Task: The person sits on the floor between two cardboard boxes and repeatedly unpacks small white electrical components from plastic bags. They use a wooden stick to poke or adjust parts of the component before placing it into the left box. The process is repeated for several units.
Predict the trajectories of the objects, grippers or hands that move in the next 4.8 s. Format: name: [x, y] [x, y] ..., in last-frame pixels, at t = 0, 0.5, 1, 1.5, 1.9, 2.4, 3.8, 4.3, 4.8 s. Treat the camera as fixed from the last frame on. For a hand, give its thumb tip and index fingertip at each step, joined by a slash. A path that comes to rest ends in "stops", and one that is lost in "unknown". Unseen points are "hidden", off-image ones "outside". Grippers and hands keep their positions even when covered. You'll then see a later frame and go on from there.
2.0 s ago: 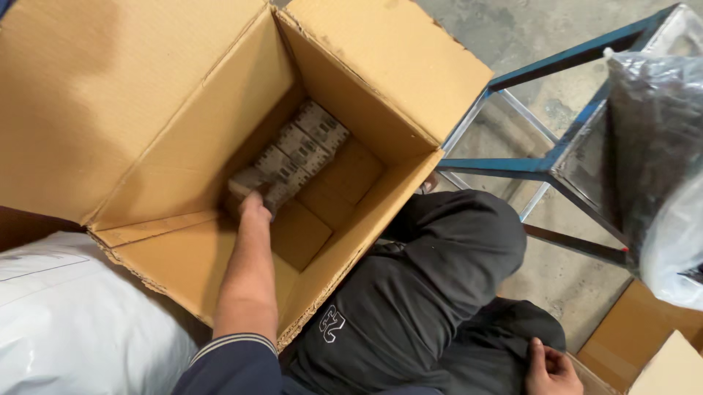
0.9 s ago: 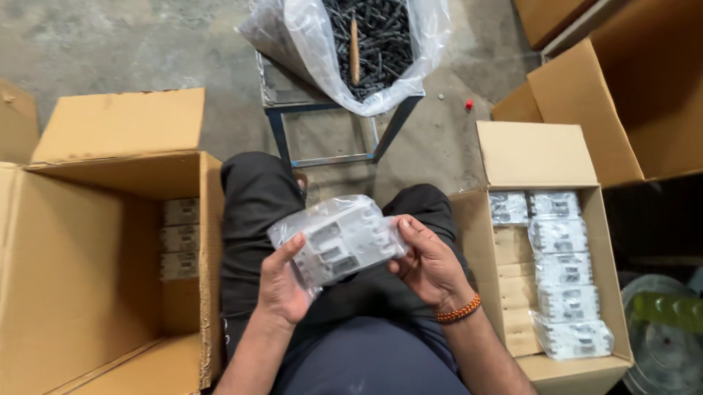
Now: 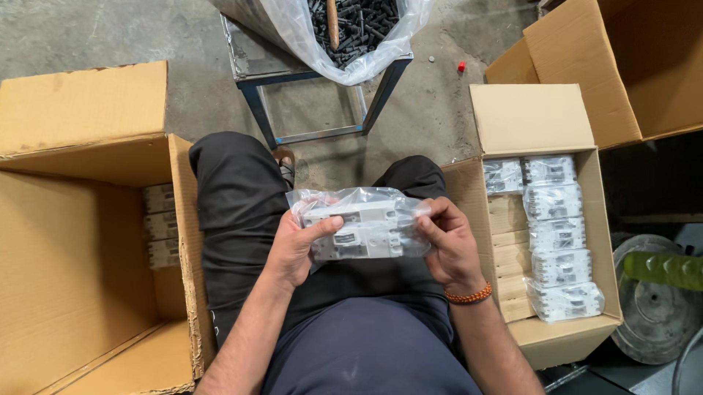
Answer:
white plastic breaker housing: [360, 228] [347, 230] [348, 229] [353, 233] [367, 230] [392, 216] [300, 176] [297, 169] [306, 175]
small clear plastic bag: [358, 223] [350, 222] [350, 220] [359, 224] [374, 222] [340, 194] [317, 237] [317, 226] [325, 234]
small black pin: hidden hidden hidden hidden hidden hidden hidden [347, 152] [335, 192]
left hand: [338, 222]/[334, 204] [336, 220]/[327, 203] [337, 218]/[329, 203] [335, 210]/[336, 201] [322, 201]/[335, 197] [277, 173]/[291, 176] [304, 203]/[309, 174] [303, 200]/[308, 161] [310, 208]/[319, 168]
right hand: [422, 218]/[424, 216] [413, 221]/[410, 215] [410, 239]/[395, 223] [398, 238]/[388, 227] [399, 234]/[393, 210] [439, 217]/[430, 199] [352, 40]/[354, 32] [362, 142]/[359, 144] [347, 184]/[354, 184]

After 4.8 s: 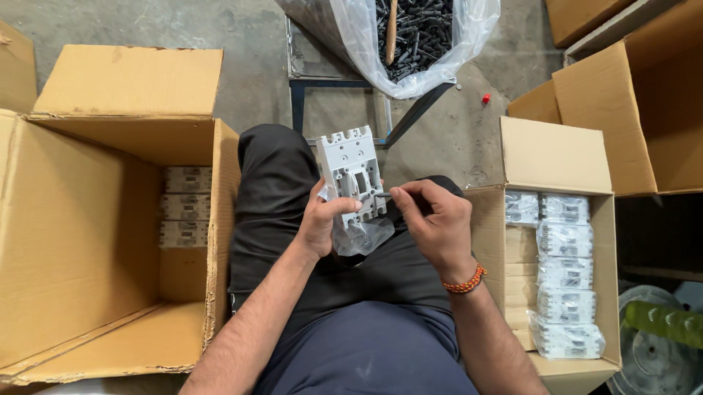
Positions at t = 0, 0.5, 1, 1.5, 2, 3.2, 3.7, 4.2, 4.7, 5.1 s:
white plastic breaker housing: [353, 176] [362, 182] [356, 179] [347, 175] [348, 172] [356, 182] [354, 184] [358, 186] [381, 210] [405, 240]
small clear plastic bag: [362, 235] [364, 243] [361, 240] [359, 236] [357, 233] [361, 241] [359, 240] [359, 244] [354, 268] [361, 272]
pointed wooden stick: [391, 31] [391, 31] [391, 31] [391, 22] [446, 120] [415, 205] [418, 201] [435, 96] [401, 43] [401, 43]
small black pin: [382, 195] [380, 200] [370, 198] [367, 190] [367, 187] [375, 200] [372, 203] [374, 202] hidden hidden
left hand: [353, 207]/[364, 171] [358, 211]/[367, 182] [351, 208]/[364, 179] [344, 204]/[365, 167] [341, 198]/[363, 168] [349, 211]/[364, 179] [348, 211]/[362, 182] [352, 207]/[361, 188] [374, 241]/[389, 210] [386, 254]/[399, 227]
right hand: [395, 189]/[401, 190] [388, 200]/[395, 199] [385, 194]/[390, 189] [387, 46]/[400, 45] [458, 106]/[459, 102] [414, 210]/[417, 184] [411, 198]/[422, 189] [444, 109]/[455, 108] [386, 209]/[371, 165] [419, 247]/[409, 207]

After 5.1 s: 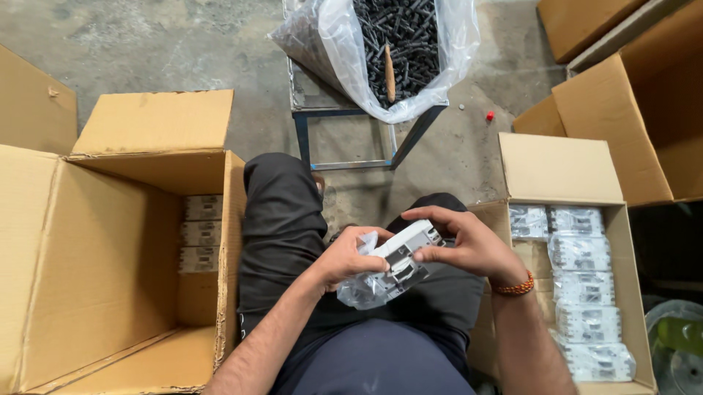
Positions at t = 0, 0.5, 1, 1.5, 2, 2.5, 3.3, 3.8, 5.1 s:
white plastic breaker housing: [404, 255] [440, 254] [431, 254] [425, 248] [451, 242] [408, 244] [420, 251] [456, 242] [421, 231]
small clear plastic bag: [364, 287] [360, 222] [386, 236] [392, 240] [370, 206] [359, 202] [353, 198] [393, 242] [399, 217]
left hand: [386, 268]/[400, 242] [323, 202]/[330, 178] [353, 207]/[357, 201] [376, 231]/[366, 219] [356, 203]/[353, 195] [367, 204]/[364, 204] [385, 225]/[382, 218] [385, 219]/[384, 219] [425, 240]/[425, 231]
right hand: [416, 260]/[405, 222] [445, 260]/[445, 228] [430, 260]/[417, 239] [414, 257]/[409, 245] [467, 253]/[481, 215] [427, 272]/[424, 248] [440, 254]/[447, 230] [485, 269]/[500, 240] [444, 256]/[452, 224]

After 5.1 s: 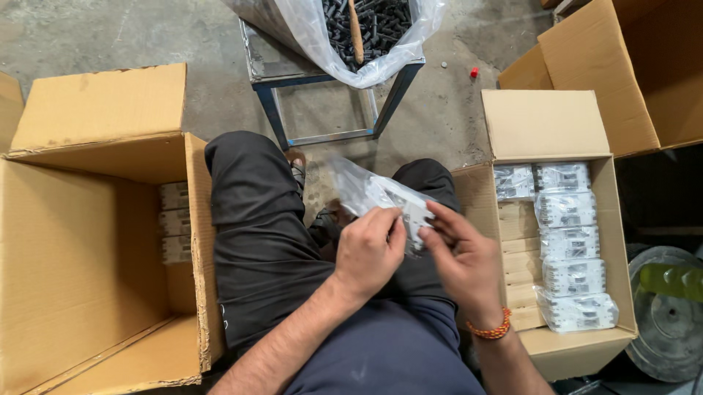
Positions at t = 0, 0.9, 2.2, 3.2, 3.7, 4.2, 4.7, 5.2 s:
white plastic breaker housing: [395, 208] [395, 218] [534, 209] hidden hidden hidden hidden [493, 222]
small clear plastic bag: [371, 195] [384, 216] [530, 211] hidden hidden hidden hidden [493, 222]
white plastic breaker housing: [177, 249] [177, 249] [177, 249] [177, 249] [184, 246] [174, 254] [119, 205] [313, 241]
small clear plastic bag: [177, 249] [177, 249] [177, 249] [177, 249] [184, 246] [174, 254] [119, 205] [313, 234]
left hand: [399, 218]/[398, 208] [395, 217]/[394, 222] [384, 245]/[385, 240] [142, 230]/[142, 230] [180, 239]/[188, 243] [174, 238]/[178, 239] [135, 225]/[112, 218] [284, 244]/[291, 221]
right hand: [420, 233]/[427, 200] [416, 256]/[424, 208] [587, 207]/[553, 199] unknown

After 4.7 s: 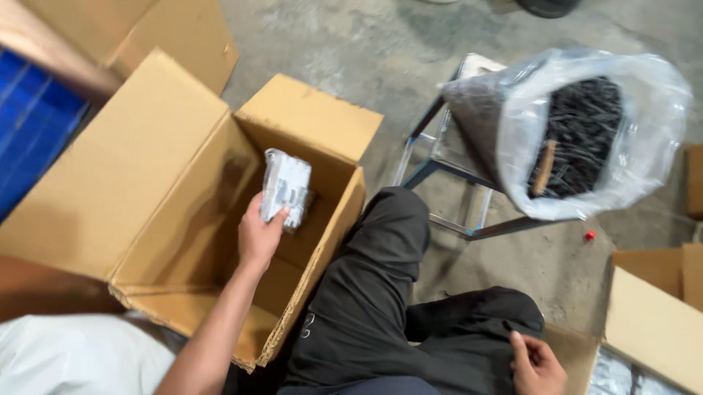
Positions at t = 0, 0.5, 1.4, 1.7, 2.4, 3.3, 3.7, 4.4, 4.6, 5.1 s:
white plastic breaker housing: [286, 189] [453, 337] [464, 324] [463, 330] [489, 342] [497, 354] [502, 365] [467, 289] [462, 286] [460, 276]
small clear plastic bag: [286, 189] [456, 330] [474, 327] [470, 329] [494, 340] [463, 307] [433, 344] [455, 354] [450, 349] [449, 337]
left hand: [288, 212]/[272, 195] [440, 329]/[444, 307] [463, 300]/[460, 295] [461, 293]/[461, 299] [445, 272]/[453, 279] [433, 249]/[443, 258] [484, 325]/[481, 319] [455, 268]/[487, 298] [440, 251]/[483, 286] [445, 254]/[476, 274]
right hand: [516, 335]/[518, 338] [501, 358]/[481, 328] [535, 373]/[517, 351] [510, 367]/[500, 345] [522, 378]/[518, 361] outside/[533, 371] [560, 390]/[543, 360] [583, 197]/[592, 188] [556, 191]/[572, 174] [590, 192]/[596, 191]

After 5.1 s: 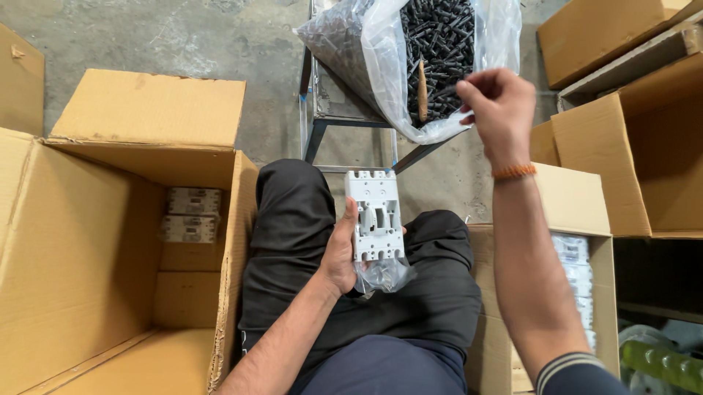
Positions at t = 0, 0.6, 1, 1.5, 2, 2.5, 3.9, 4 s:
pointed wooden stick: [422, 90] [422, 90] [422, 90] [422, 90] [451, 93] [438, 224] [474, 187] [475, 141]
small black pin: hidden [409, 225] [396, 239] [384, 224] [380, 221] [388, 227] [390, 236] [394, 240]
left hand: [350, 201]/[388, 207] [371, 210]/[387, 205] [382, 220]/[390, 215] [360, 203]/[379, 204] [355, 200]/[376, 200] [368, 210]/[383, 208] [377, 220]/[388, 216] [382, 223]/[391, 219]
right hand: [457, 90]/[463, 88] [421, 228]/[420, 221] [407, 246]/[404, 235] [427, 148]/[432, 146] [462, 105]/[469, 100] [458, 226]/[457, 213] [484, 186]/[489, 187] [485, 150]/[492, 151]

